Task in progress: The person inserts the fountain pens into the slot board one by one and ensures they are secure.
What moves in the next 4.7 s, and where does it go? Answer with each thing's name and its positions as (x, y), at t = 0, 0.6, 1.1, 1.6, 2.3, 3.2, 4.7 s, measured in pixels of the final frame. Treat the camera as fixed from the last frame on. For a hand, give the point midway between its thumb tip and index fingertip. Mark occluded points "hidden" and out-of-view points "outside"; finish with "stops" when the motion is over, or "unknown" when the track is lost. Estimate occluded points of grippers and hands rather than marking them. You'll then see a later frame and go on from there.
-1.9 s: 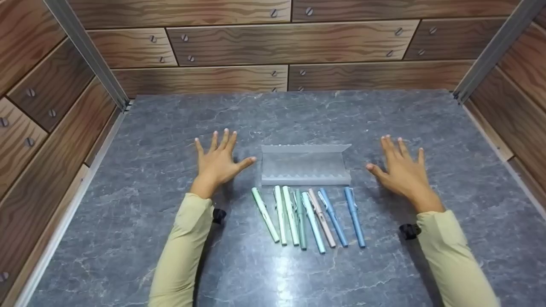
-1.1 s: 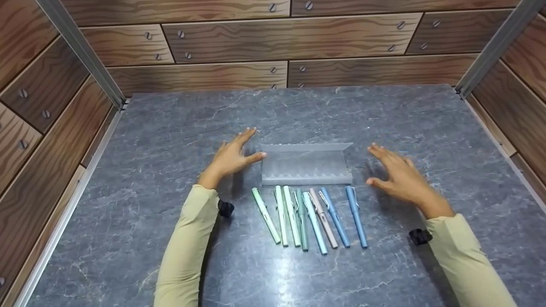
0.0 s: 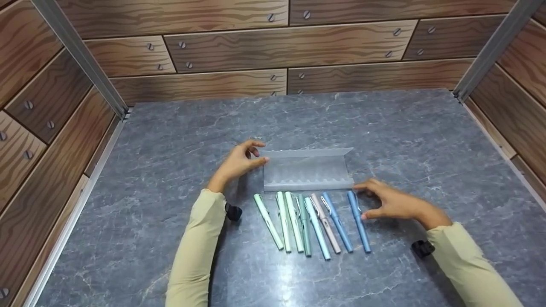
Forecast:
blue fountain pen: (359, 221) (359, 221) (360, 221) (359, 222) (360, 216) (360, 202) (361, 158)
right hand: (362, 205) (361, 204) (361, 205) (362, 205) (364, 199) (369, 185) (375, 149)

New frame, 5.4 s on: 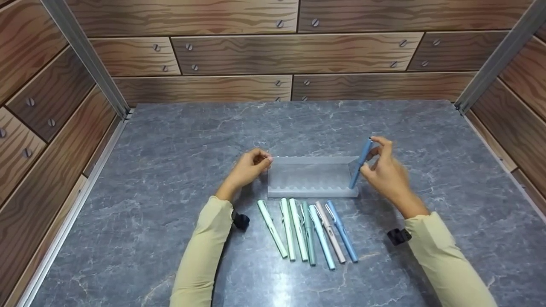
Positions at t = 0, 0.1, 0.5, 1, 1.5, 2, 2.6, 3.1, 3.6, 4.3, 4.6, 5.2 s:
right hand: (374, 155) (374, 155) (368, 158) (365, 158) (362, 156) (362, 158) (355, 174) (344, 191) (339, 209) (335, 215) (335, 216) (341, 208)

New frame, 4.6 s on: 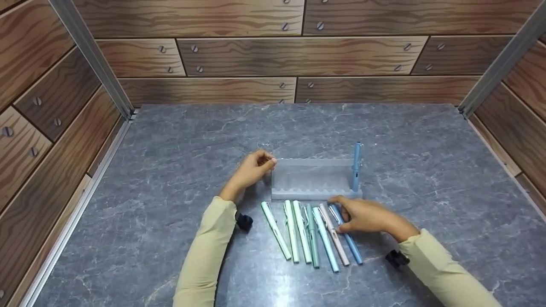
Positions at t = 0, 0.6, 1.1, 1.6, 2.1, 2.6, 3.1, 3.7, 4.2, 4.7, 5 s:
blue fountain pen: (348, 235) (353, 229) (356, 214) (357, 198) (358, 174) (354, 165) (351, 167) stops
right hand: (339, 218) (345, 210) (352, 198) (360, 179) (366, 162) (364, 157) (361, 160) (357, 161) (355, 159) (356, 158) (354, 164)

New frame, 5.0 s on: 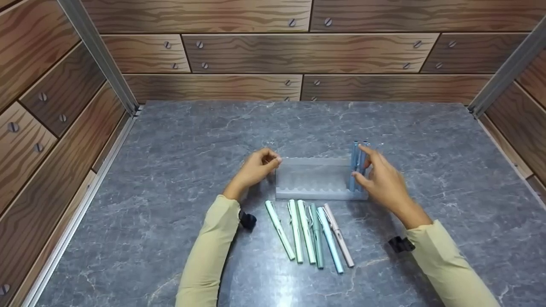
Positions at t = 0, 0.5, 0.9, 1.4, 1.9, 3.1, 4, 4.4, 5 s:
pale pink fountain pen: (339, 235) (339, 235) (339, 235) (339, 235) (340, 236) (352, 218) (353, 183) (353, 173) (347, 166)
right hand: (361, 163) (348, 184) (338, 202) (333, 215) (333, 218) (348, 201) (360, 169) (362, 160) (356, 156)

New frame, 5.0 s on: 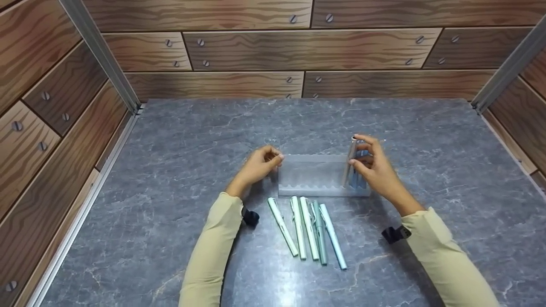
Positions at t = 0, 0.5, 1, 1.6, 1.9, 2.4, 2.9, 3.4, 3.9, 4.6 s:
right hand: (358, 153) (358, 156) (357, 159) (356, 156) (356, 154) (357, 156) (346, 174) (335, 197) (329, 214) (328, 218)

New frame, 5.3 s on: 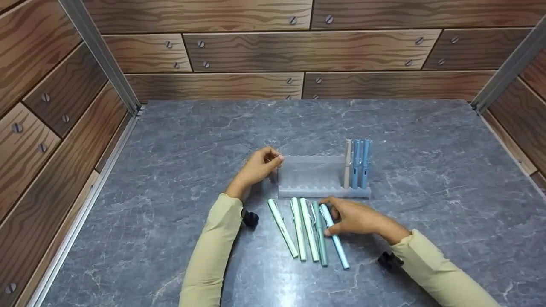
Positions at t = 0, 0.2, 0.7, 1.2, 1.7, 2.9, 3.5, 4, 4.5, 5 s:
light turquoise fountain pen: (335, 237) (340, 235) (347, 225) (349, 211) (348, 188) (343, 164) (340, 166) stops
right hand: (328, 219) (330, 218) (341, 209) (345, 195) (351, 174) (353, 155) (350, 158) (348, 159) (347, 156) (345, 164)

